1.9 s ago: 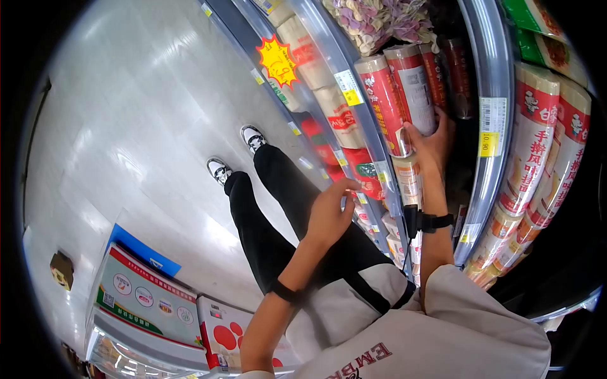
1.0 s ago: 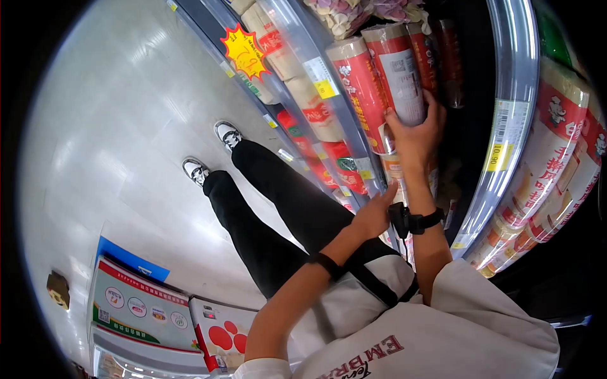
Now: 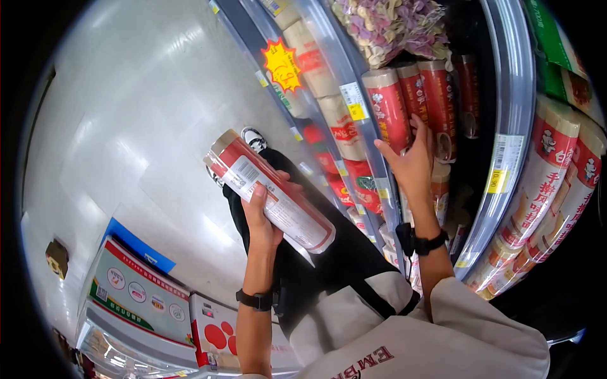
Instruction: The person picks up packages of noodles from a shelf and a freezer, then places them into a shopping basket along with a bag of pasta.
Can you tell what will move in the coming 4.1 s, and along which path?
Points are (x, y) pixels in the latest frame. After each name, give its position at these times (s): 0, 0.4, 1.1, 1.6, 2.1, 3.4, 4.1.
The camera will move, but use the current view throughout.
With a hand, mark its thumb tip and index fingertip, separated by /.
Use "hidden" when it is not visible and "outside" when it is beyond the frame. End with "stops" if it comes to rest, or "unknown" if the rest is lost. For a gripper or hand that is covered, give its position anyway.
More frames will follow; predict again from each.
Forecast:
red buckwheat noodle roll: (271, 192) (277, 202) (290, 202) (284, 215) (270, 248) (242, 246) (183, 190)
red buckwheat noodle roll: (389, 110) (391, 107) (367, 151) (337, 197) (326, 218) (275, 204) (268, 175)
red buckwheat noodle roll: (439, 109) (439, 109) (439, 109) (439, 109) (439, 102) (323, 220) (250, 237)
left hand: (256, 182)/(266, 163) (283, 207)/(290, 177) (269, 208)/(306, 173) (253, 226)/(291, 190) (262, 262)/(270, 243) (224, 262)/(237, 219) (222, 249)/(243, 212)
right hand: (382, 140)/(410, 111) (384, 137)/(410, 114) (358, 192)/(366, 153) (330, 226)/(348, 190) (426, 127)/(461, 113) (333, 300)/(354, 238) (300, 298)/(314, 237)

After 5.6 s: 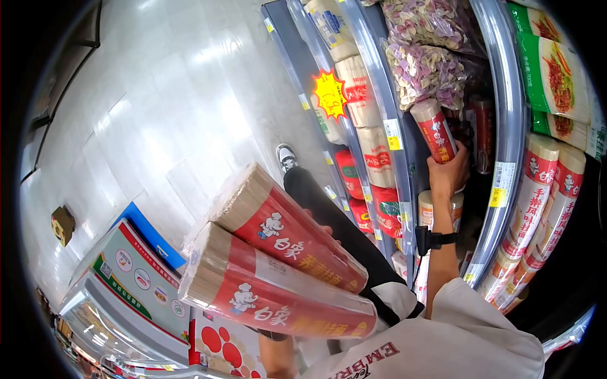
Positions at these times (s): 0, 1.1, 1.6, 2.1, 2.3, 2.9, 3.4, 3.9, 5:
red buckwheat noodle roll: hidden (153, 356) (161, 370) (158, 372) (157, 375) (149, 367) (147, 363) (148, 361) outside
red buckwheat noodle roll: (289, 232) (144, 354) (148, 366) (148, 370) (148, 373) (141, 364) (138, 361) (140, 359) outside
red buckwheat noodle roll: (275, 292) (135, 371) (140, 377) (144, 377) outside hidden hidden hidden (136, 367)
red buckwheat noodle roll: (436, 133) (124, 363) (130, 371) (136, 374) (136, 377) (133, 368) (131, 364) (133, 362) outside
left hand: (301, 279)/(297, 261) (158, 349)/(155, 338) (162, 370)/(157, 362) (161, 376)/(156, 371) (159, 378)/(155, 373) (149, 376)/(146, 371) outside/(146, 369) (143, 375)/(145, 368) outside
right hand: (434, 155)/(456, 140) outside outside outside outside (137, 375)/(134, 369) (137, 364)/(132, 359) (138, 361)/(132, 356) outside/(131, 378)

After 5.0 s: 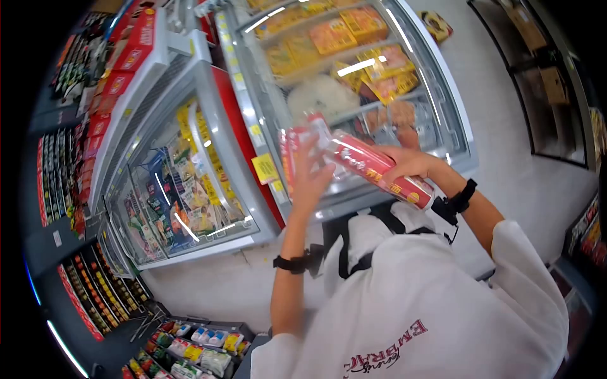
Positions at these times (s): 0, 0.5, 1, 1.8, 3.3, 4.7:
red buckwheat noodle roll: (379, 169) (390, 177) (383, 173) (380, 176) (374, 185) (399, 153)
left hand: (331, 160)/(314, 135) (332, 160)/(334, 159) (331, 172)/(336, 173) (328, 187)/(320, 168) (325, 203)/(313, 191) (371, 164)/(357, 152)
right hand: (380, 181)/(363, 156) (427, 159)/(409, 156) (424, 151)/(415, 139) (420, 138)/(412, 151) (420, 158)/(404, 137) (419, 146)/(425, 132)

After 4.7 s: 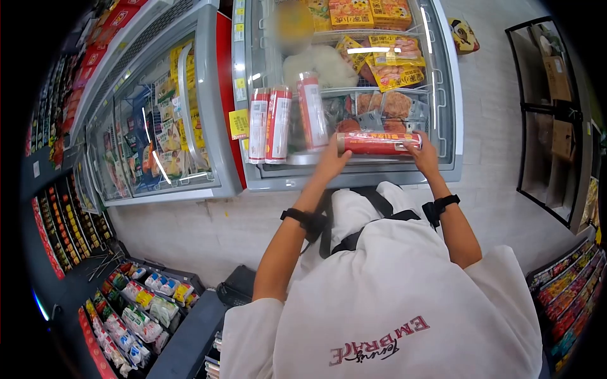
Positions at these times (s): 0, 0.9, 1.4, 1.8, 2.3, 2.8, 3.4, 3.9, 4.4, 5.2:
red buckwheat noodle roll: (278, 124) (278, 124) (278, 124) (278, 124) (278, 124) (278, 124) (281, 118) (311, 92) (354, 122) (387, 127)
red buckwheat noodle roll: (312, 112) (315, 107) (365, 109) (385, 116) (381, 107) (376, 116) (369, 114) (381, 111) stops
red buckwheat noodle roll: (379, 143) (379, 137) (383, 129) stops
left hand: (347, 146)/(336, 130) (327, 131)/(311, 128) (381, 134)/(378, 130) (355, 116)/(345, 107) (343, 113)/(340, 108) (305, 131)/(288, 116) (291, 145)/(267, 130) (336, 116)/(315, 109) (301, 108)/(300, 94) (348, 121)/(337, 115)
right hand: (403, 142)/(414, 131) (412, 135)/(425, 123) (376, 155)/(381, 114) (425, 144)/(413, 114) (406, 106)/(412, 96) (400, 112)/(410, 101) (386, 109)/(391, 96) (333, 140)/(339, 100) (407, 139)/(397, 106) (415, 121)/(420, 120)

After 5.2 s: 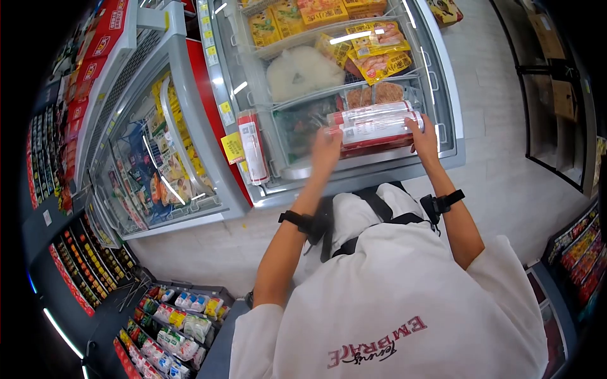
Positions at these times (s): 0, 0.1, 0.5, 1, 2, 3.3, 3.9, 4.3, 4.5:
red buckwheat noodle roll: (253, 148) (253, 148) (253, 148) (251, 140) (369, 195) (352, 149) (364, 107) (371, 105) (370, 107)
left hand: (337, 129)/(326, 123) (339, 130)/(329, 123) (302, 138)/(281, 128) (270, 161)/(259, 161) (314, 148)/(319, 133) (293, 135)/(309, 159) (318, 99)/(325, 104) (324, 104)/(328, 98) (321, 110)/(328, 103)
right hand: (406, 117)/(412, 113) (405, 113)/(412, 111) (405, 115)/(415, 111) (420, 110)/(429, 99) (386, 182)/(358, 182) (393, 129)/(396, 113) (395, 90)/(403, 83) (402, 94)/(400, 87) (400, 106)/(405, 94)

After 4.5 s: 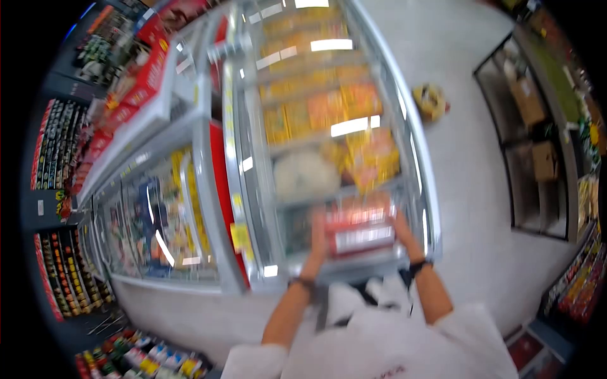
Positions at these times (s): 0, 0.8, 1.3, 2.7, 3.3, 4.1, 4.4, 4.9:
red buckwheat noodle roll: (359, 217) (363, 230) (361, 230) (362, 236) (363, 326) (395, 376) (428, 374) outside
red buckwheat noodle roll: (362, 237) (362, 237) (362, 237) (363, 261) (379, 362) outside outside outside
left hand: (318, 218)/(324, 211) (333, 229)/(332, 227) (328, 225)/(343, 223) (346, 256)/(340, 235) (350, 328)/(360, 314) (386, 376)/(398, 364) (420, 374)/(431, 363) outside/(447, 374)
right hand: (385, 215)/(391, 202) (386, 218)/(387, 209) (387, 216)/(380, 215) (354, 253)/(357, 247) (378, 356)/(377, 340) outside outside outside

